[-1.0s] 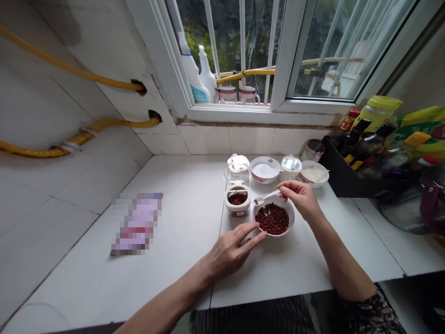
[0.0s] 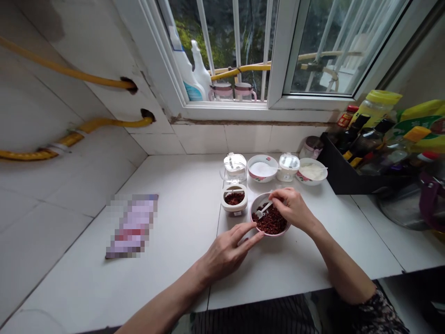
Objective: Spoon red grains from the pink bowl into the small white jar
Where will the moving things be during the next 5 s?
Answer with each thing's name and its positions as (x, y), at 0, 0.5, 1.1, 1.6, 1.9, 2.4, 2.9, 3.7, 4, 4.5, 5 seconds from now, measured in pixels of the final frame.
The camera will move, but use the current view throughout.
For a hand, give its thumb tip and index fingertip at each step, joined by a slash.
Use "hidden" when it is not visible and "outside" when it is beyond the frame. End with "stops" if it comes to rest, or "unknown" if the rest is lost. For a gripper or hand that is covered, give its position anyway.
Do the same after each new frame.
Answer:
small white plastic spoon: (265, 209) (268, 206) (266, 209) (268, 200) (252, 189) (273, 196) (268, 208) (266, 212) (269, 207) (258, 186) (271, 198)
right hand: (274, 198)/(268, 203) (280, 195)/(274, 199) (277, 197)/(274, 201) (278, 189)/(277, 191) (266, 185)/(261, 186) (283, 190)/(278, 194) (277, 197)/(272, 204) (277, 199)/(272, 205) (279, 196)/(276, 199) (272, 182)/(269, 182) (284, 188)/(279, 191)

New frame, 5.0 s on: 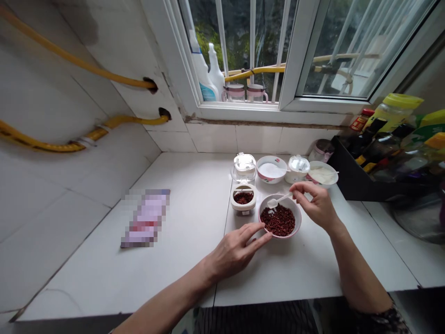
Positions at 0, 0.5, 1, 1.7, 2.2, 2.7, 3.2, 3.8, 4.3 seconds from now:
small white plastic spoon: (280, 199) (282, 210) (278, 214) (280, 208) (265, 187) (277, 194) (276, 205) (272, 193) (257, 192)
right hand: (294, 190)/(289, 193) (293, 199)/(287, 204) (289, 202)/(284, 207) (290, 198)/(288, 199) (279, 180)/(275, 181) (291, 186)/(286, 189) (287, 195)/(283, 199) (283, 183)/(282, 185) (277, 194)/(265, 195)

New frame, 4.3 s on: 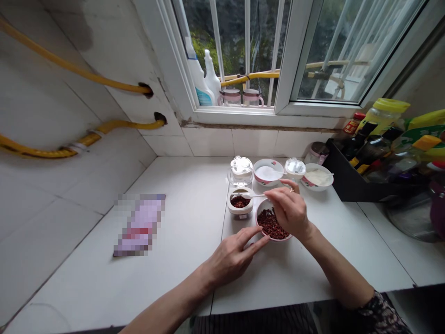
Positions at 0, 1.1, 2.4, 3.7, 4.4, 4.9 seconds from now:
small white plastic spoon: (254, 196) (272, 209) (270, 211) (275, 207) (273, 208) (271, 211)
right hand: (275, 197)/(263, 199) (284, 199)/(280, 202) stops

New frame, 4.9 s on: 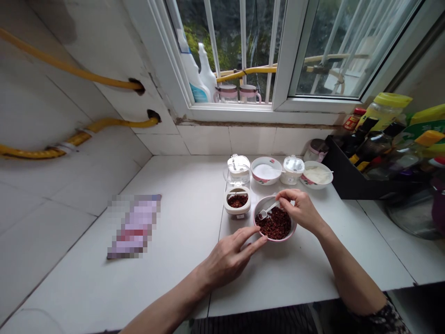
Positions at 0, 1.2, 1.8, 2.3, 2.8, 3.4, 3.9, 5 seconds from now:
small white plastic spoon: (268, 210) (268, 213) (266, 194) (267, 193) (272, 211) (271, 209) (254, 194) (270, 211)
right hand: (281, 198)/(276, 203) (280, 200)/(275, 206) (278, 186)/(275, 188) (284, 187)/(277, 191) (282, 199)/(277, 205) (281, 198)/(280, 202) (270, 188)/(265, 189) (281, 199)/(276, 204)

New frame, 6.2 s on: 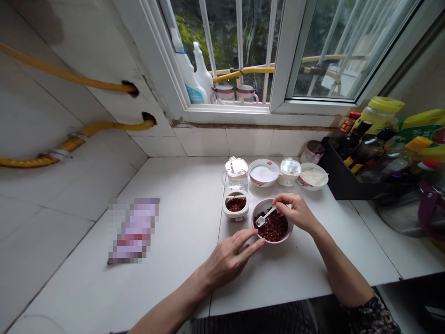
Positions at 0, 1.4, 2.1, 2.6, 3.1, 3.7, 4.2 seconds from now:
small white plastic spoon: (266, 215) (270, 215) (270, 206) (246, 204) (267, 211) stops
right hand: (276, 204)/(273, 208) (278, 204)/(273, 210) (280, 195)/(278, 198) (263, 206)/(250, 208) (277, 202)/(271, 208) stops

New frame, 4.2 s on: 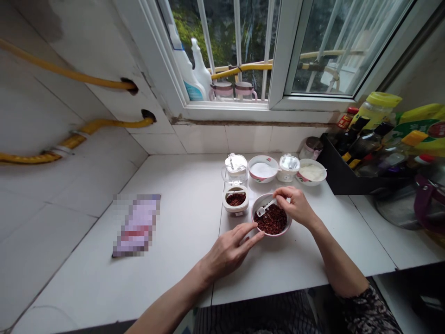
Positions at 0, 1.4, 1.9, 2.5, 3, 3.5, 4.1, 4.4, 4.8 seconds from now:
small white plastic spoon: (266, 206) (266, 207) (267, 205) (266, 201) (253, 193) (267, 210) (267, 208) (268, 207) (265, 210)
right hand: (278, 196)/(273, 201) (276, 198)/(271, 203) (279, 196)/(273, 200) (276, 189)/(274, 192) (272, 192)/(262, 194) (277, 199)/(271, 205) stops

